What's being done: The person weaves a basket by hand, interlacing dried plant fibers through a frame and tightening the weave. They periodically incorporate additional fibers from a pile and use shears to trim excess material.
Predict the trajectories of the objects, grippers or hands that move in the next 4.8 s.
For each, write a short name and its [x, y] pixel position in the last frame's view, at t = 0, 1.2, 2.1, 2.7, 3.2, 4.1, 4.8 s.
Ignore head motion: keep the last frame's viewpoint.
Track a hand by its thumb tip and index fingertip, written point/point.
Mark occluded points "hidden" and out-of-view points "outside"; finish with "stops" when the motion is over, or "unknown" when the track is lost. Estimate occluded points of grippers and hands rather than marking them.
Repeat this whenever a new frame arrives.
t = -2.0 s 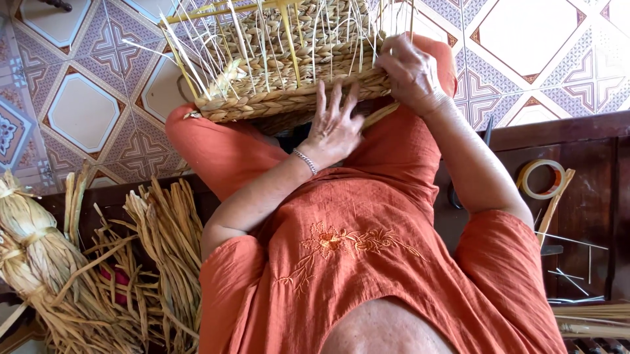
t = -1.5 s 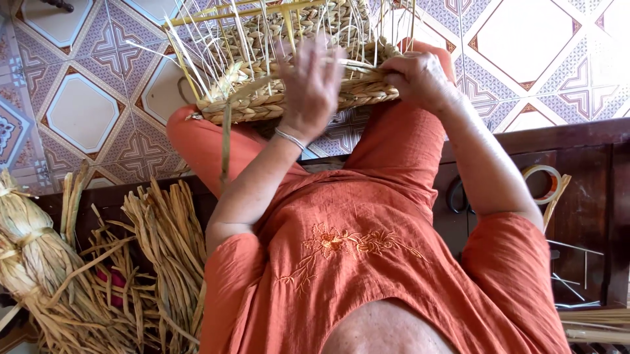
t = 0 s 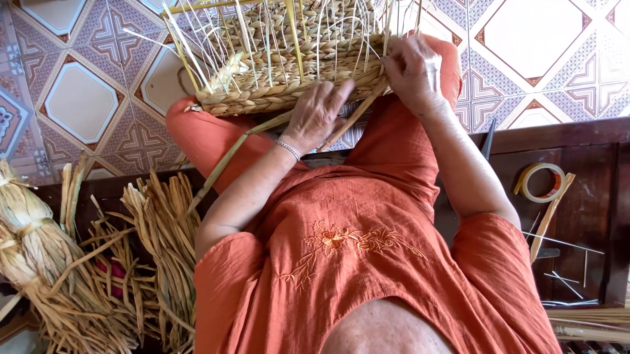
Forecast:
woven basket on a wire frame: [297, 51] [300, 49] [302, 51] [309, 51] stops
long dried fiber strand: [236, 148] [233, 179] [339, 134] [338, 136] [288, 139] [285, 128] [224, 178]
left hand: [348, 106]/[349, 82] [362, 66]/[363, 70] [334, 84]/[340, 58] [330, 101]/[323, 102] [332, 88]/[339, 78] [336, 87]/[346, 91] [303, 107]/[300, 109]
right hand: [385, 53]/[388, 47] [383, 67]/[383, 62] [378, 69]/[373, 69] [379, 57]/[383, 61] [370, 72]/[364, 67] [371, 57]/[373, 58] [362, 64]/[374, 73]

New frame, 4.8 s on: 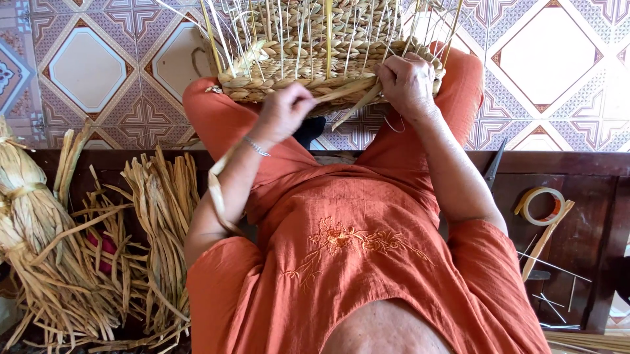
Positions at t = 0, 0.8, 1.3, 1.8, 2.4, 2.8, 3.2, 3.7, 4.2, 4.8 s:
long dried fiber strand: [224, 162] [229, 127] [248, 120] [282, 120] [326, 119] [288, 148] [287, 144] [294, 148] [360, 101] [368, 100]
long dried fiber strand: hidden hidden hidden hidden hidden hidden [164, 155] [196, 116] [236, 127] [238, 118]
left hand: [313, 99]/[310, 101] [325, 74]/[328, 76] [372, 56]/[369, 56] [366, 97]/[365, 92] [329, 82]/[325, 80] [149, 135]/[147, 133] [180, 152]/[179, 148] [193, 124]/[196, 115] [361, 70]/[352, 71] [360, 76]/[364, 70]
right hand: [376, 63]/[387, 74] [371, 77]/[370, 69] [380, 70]/[381, 66] [374, 63]/[371, 67] [371, 67]/[370, 66] [376, 63]/[375, 61] [376, 52]/[378, 50] [373, 66]/[371, 64] [375, 87]/[377, 84] [376, 67]/[383, 67]

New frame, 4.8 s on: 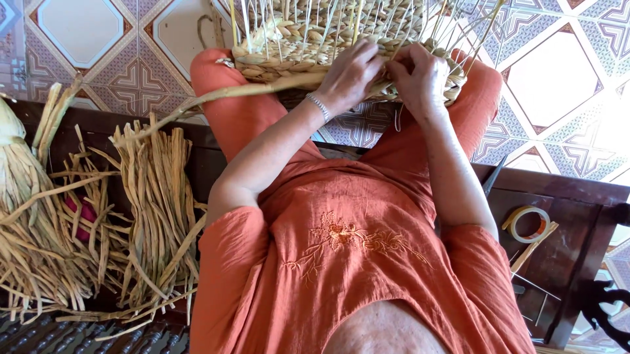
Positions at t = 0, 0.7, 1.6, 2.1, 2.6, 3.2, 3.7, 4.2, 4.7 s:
long dried fiber strand: [379, 90] [255, 87] [254, 85] [243, 95] [271, 78] [229, 64] [241, 95] stops
long dried fiber strand: [246, 89] [242, 105] [326, 143] [321, 143] [334, 124] [247, 29] [355, 13] [370, 5] [349, 40]
left hand: [375, 66]/[380, 60] [346, 51]/[346, 47] [371, 87]/[368, 85] [311, 71]/[317, 69] [347, 127]/[329, 106] [350, 76]/[346, 78] [344, 52]/[354, 30] [353, 46]/[353, 25] [331, 68]/[329, 57]
right hand: [392, 59]/[400, 59] [374, 72]/[372, 64] [375, 61]/[374, 61] [374, 56]/[378, 66] [363, 53]/[364, 56] [369, 57]/[373, 58] [374, 50]/[382, 35] [363, 66]/[358, 59] [362, 54]/[362, 47]

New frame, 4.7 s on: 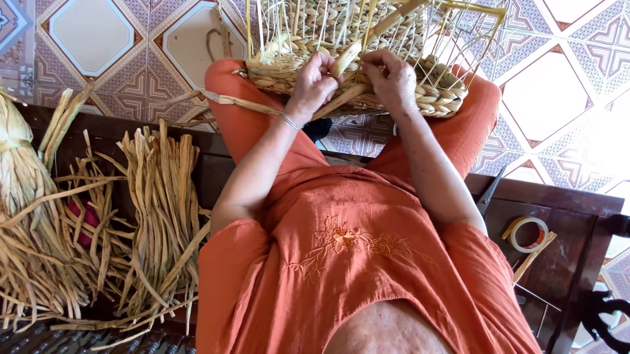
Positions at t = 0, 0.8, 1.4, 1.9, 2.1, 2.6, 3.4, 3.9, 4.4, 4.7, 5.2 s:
woven basket on a wire frame: [364, 49] [353, 52] [359, 49] [375, 51] [381, 56] [382, 56] [377, 49] [380, 49] [379, 49] [383, 50] [378, 50]
long dried fiber strand: [251, 105] [251, 105] [251, 105] [251, 105] [251, 105] [331, 125] [294, 56] [296, 53] [261, 107] [326, 90] [260, 90]
long dried fiber strand: [352, 51] [332, 53] [318, 35] [317, 51] [218, 119] [255, 115] [226, 171] [345, 127] [332, 127] [337, 108] [285, 56]
left hand: [335, 78]/[333, 67] [320, 75]/[314, 66] [284, 63]/[288, 73] [280, 93]/[288, 100] [267, 116]/[261, 121] [311, 138]/[301, 132] [361, 58]/[361, 55] [350, 101]/[364, 90] [317, 92]/[322, 84] [319, 126]/[311, 126] [338, 79]/[343, 76]
right hand: [365, 65]/[365, 58] [462, 68]/[472, 62] [472, 73]/[473, 83] [496, 72]/[495, 77] [502, 75]/[500, 79] [388, 73]/[375, 68] [373, 80]/[372, 74] [370, 66]/[369, 67] [370, 63]/[374, 63] [362, 61]/[360, 65] [362, 73]/[363, 71]

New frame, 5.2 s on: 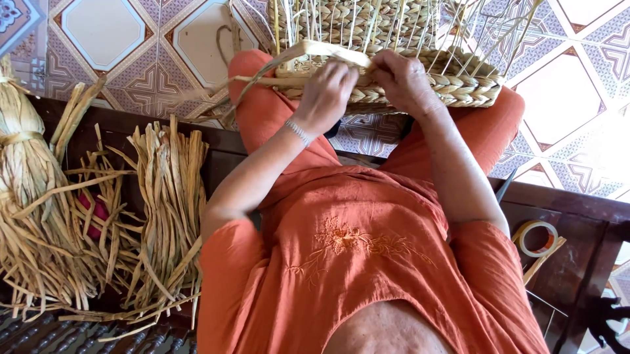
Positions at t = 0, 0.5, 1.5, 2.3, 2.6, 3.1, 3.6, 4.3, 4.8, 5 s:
long dried fiber strand: [271, 82] [255, 115] [320, 80] [236, 127] [311, 84] [299, 116] [188, 125] [218, 106] [282, 141] [286, 141]
long dried fiber strand: [295, 51] [292, 51] [327, 103] [327, 20] [277, 55] [240, 121] [191, 97] [214, 45] [236, 87] [234, 110]
left hand: [347, 75]/[353, 72] [339, 63]/[356, 73] [310, 117]/[303, 110] [349, 52]/[350, 51] [350, 89]/[350, 89] [306, 89]/[304, 86] [294, 86]/[277, 90] [327, 55]/[327, 58] [307, 69]/[306, 46] [301, 73]/[299, 70]
right hand: [373, 70]/[373, 67] [368, 60]/[369, 61] [360, 52]/[360, 54] [363, 64]/[364, 62] [354, 58]/[355, 60] [353, 56]/[356, 62] [346, 60]/[343, 59] [348, 64]/[346, 61] [343, 68]/[341, 72] [339, 62]/[345, 69]

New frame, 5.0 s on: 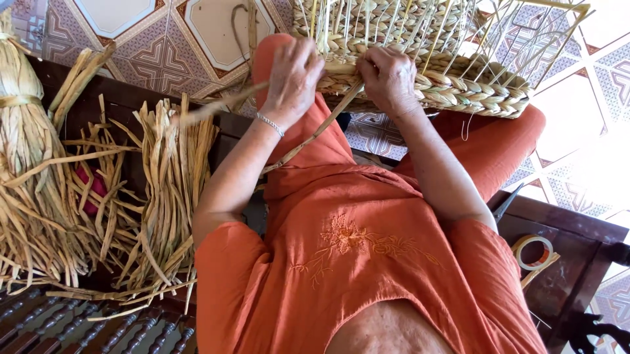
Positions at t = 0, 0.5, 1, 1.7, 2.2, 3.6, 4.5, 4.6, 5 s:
long dried fiber strand: [317, 132] [340, 94] [295, 15] [332, 65] [324, 73] hidden hidden hidden hidden
long dried fiber strand: [246, 92] [244, 123] [240, 99] [338, 86] [330, 93] hidden hidden hidden hidden
left hand: [319, 64]/[318, 60] [322, 110]/[315, 103] [339, 66]/[338, 60] [334, 66]/[337, 48] [332, 108]/[316, 88] [336, 62]/[332, 65] [315, 108]/[305, 87] [307, 93]/[298, 85] [318, 41]/[319, 39]
right hand: [360, 57]/[364, 65] [356, 51]/[362, 46] [360, 59]/[357, 60] [355, 59]/[351, 61] [349, 50]/[356, 46] [353, 51]/[352, 48] [331, 46]/[338, 43] [332, 50]/[332, 50] [336, 45]/[338, 40]

